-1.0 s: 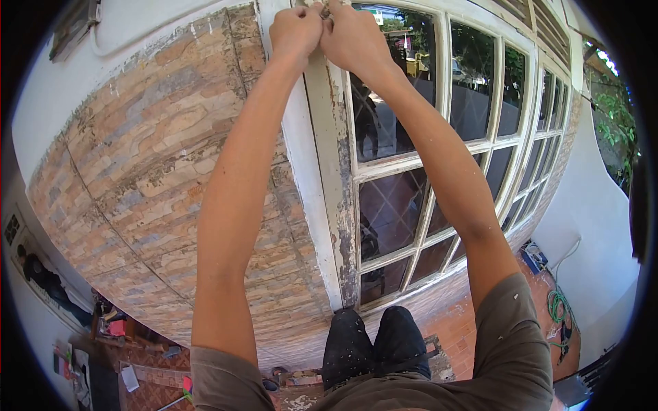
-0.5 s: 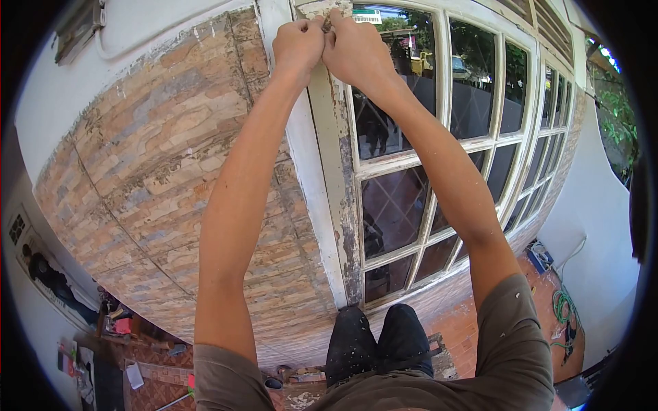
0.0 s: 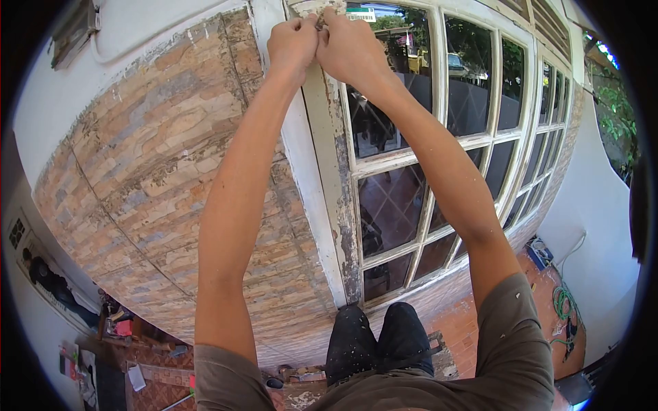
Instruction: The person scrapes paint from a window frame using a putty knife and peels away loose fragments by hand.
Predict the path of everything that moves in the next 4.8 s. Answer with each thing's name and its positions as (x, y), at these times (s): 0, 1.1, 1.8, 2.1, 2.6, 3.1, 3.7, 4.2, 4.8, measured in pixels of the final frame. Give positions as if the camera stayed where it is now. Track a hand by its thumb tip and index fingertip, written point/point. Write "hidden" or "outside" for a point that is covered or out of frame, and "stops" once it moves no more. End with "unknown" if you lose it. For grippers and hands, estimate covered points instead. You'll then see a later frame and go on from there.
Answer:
paint-covered putty knife: (319, 12) (312, 1) outside (320, 8) (319, 5) (330, 21) (287, 21) (289, 13) (286, 1)
left hand: (313, 17)/(317, 31) (308, 0)/(312, 13) outside/(315, 0) (311, 6)/(319, 18) outside/(322, 7) (323, 10)/(327, 30) (296, 16)/(292, 43) (302, 8)/(293, 33) outside/(289, 21)
right hand: (318, 32)/(332, 19) (311, 12)/(324, 12) outside (317, 16)/(327, 18) (317, 7)/(328, 11) (333, 41)/(337, 16) (309, 54)/(309, 23) (314, 45)/(314, 17) (312, 30)/(310, 3)

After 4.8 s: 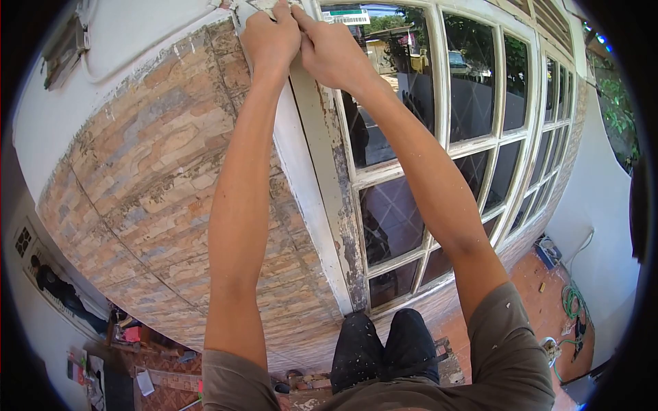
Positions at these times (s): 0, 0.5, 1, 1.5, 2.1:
left hand: (284, 3)/(278, 28) outside/(263, 21) (270, 2)/(260, 24) outside/(258, 18) outside/(259, 16)
right hand: (300, 37)/(296, 8) (294, 31)/(291, 7) (292, 32)/(286, 8) (290, 26)/(284, 6) (291, 26)/(289, 2)

